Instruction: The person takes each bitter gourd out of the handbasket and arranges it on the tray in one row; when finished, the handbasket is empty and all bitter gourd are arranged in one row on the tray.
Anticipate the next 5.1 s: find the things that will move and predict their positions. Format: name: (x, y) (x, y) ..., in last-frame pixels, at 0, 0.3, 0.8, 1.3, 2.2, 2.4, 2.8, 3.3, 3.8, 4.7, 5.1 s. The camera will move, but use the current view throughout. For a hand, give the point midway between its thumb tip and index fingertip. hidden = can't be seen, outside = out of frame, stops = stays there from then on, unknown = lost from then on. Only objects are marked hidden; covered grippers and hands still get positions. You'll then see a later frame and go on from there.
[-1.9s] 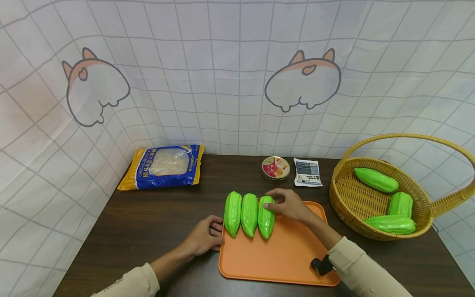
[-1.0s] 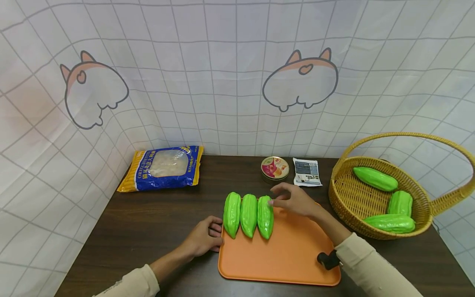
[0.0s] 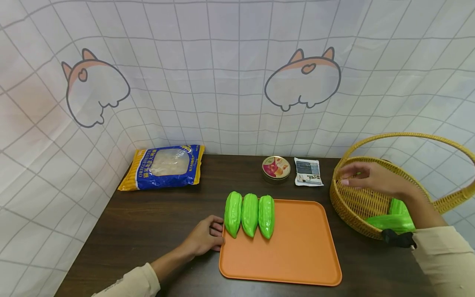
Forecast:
green bitter gourd: (378, 180) (378, 180) (378, 180) (376, 179) (368, 192) (366, 192) (364, 191) (364, 191) (365, 187) (361, 190) (363, 192)
right hand: (337, 176) (352, 170) (361, 168) (361, 170) (357, 176) stops

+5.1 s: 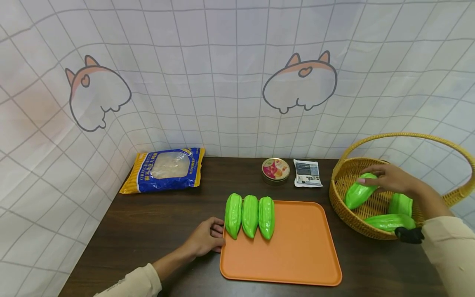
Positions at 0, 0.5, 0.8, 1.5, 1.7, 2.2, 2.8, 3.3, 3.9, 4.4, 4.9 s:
green bitter gourd: (361, 191) (363, 190) (364, 188) (355, 191) (350, 195) (334, 203) (310, 211) (297, 219) (287, 218) stops
right hand: (354, 176) (356, 174) (359, 172) (351, 175) (345, 178) (327, 184) (304, 194) (289, 199) (281, 198) stops

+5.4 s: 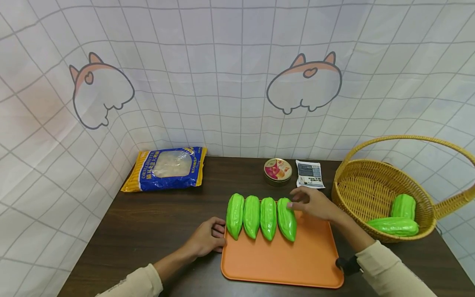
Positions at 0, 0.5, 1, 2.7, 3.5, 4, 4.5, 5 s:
green bitter gourd: (403, 208) (403, 208) (403, 208) (403, 208) (393, 206) (389, 204) (389, 203) (388, 197)
right hand: (287, 197) (321, 183) (357, 180) (376, 179) (376, 185) (371, 189) (370, 192) (370, 182)

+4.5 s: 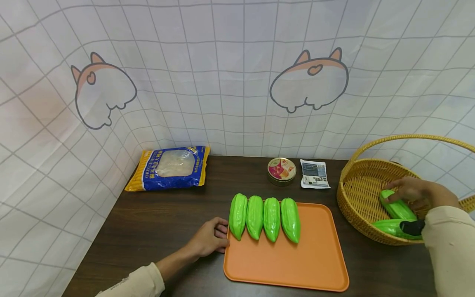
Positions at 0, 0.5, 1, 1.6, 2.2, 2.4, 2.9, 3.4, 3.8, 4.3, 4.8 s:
green bitter gourd: (397, 206) (395, 200) (394, 192) (385, 190) (380, 193) (378, 196) (365, 205) (349, 214) (333, 217) (321, 219) (310, 220)
right hand: (377, 192) (377, 182) (377, 174) (371, 171) (366, 172) (365, 175) (351, 184) (335, 192) (322, 196) (311, 198) (303, 201)

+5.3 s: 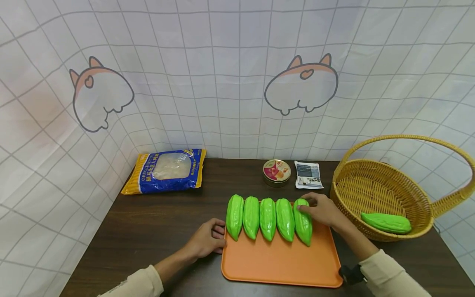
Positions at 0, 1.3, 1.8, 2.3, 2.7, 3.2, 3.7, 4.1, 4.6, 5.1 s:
green bitter gourd: (387, 223) (387, 223) (388, 215) (386, 215) (385, 215) (385, 215) (384, 212) (381, 208) (379, 199) (381, 197)
right hand: (296, 201) (350, 191) (352, 184) (357, 193) (358, 197) (359, 200) (361, 201) (359, 194) (358, 181) (363, 173)

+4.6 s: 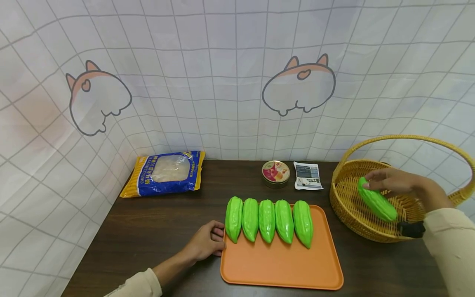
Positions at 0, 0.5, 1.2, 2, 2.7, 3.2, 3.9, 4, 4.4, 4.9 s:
green bitter gourd: (378, 200) (378, 198) (365, 209) (336, 213) (324, 219) (320, 221) (325, 221) (324, 221) (321, 225) (319, 222)
right hand: (358, 182) (362, 173) (352, 187) (336, 206) (322, 213) (319, 219) (324, 216) (324, 217) (321, 218) (317, 214)

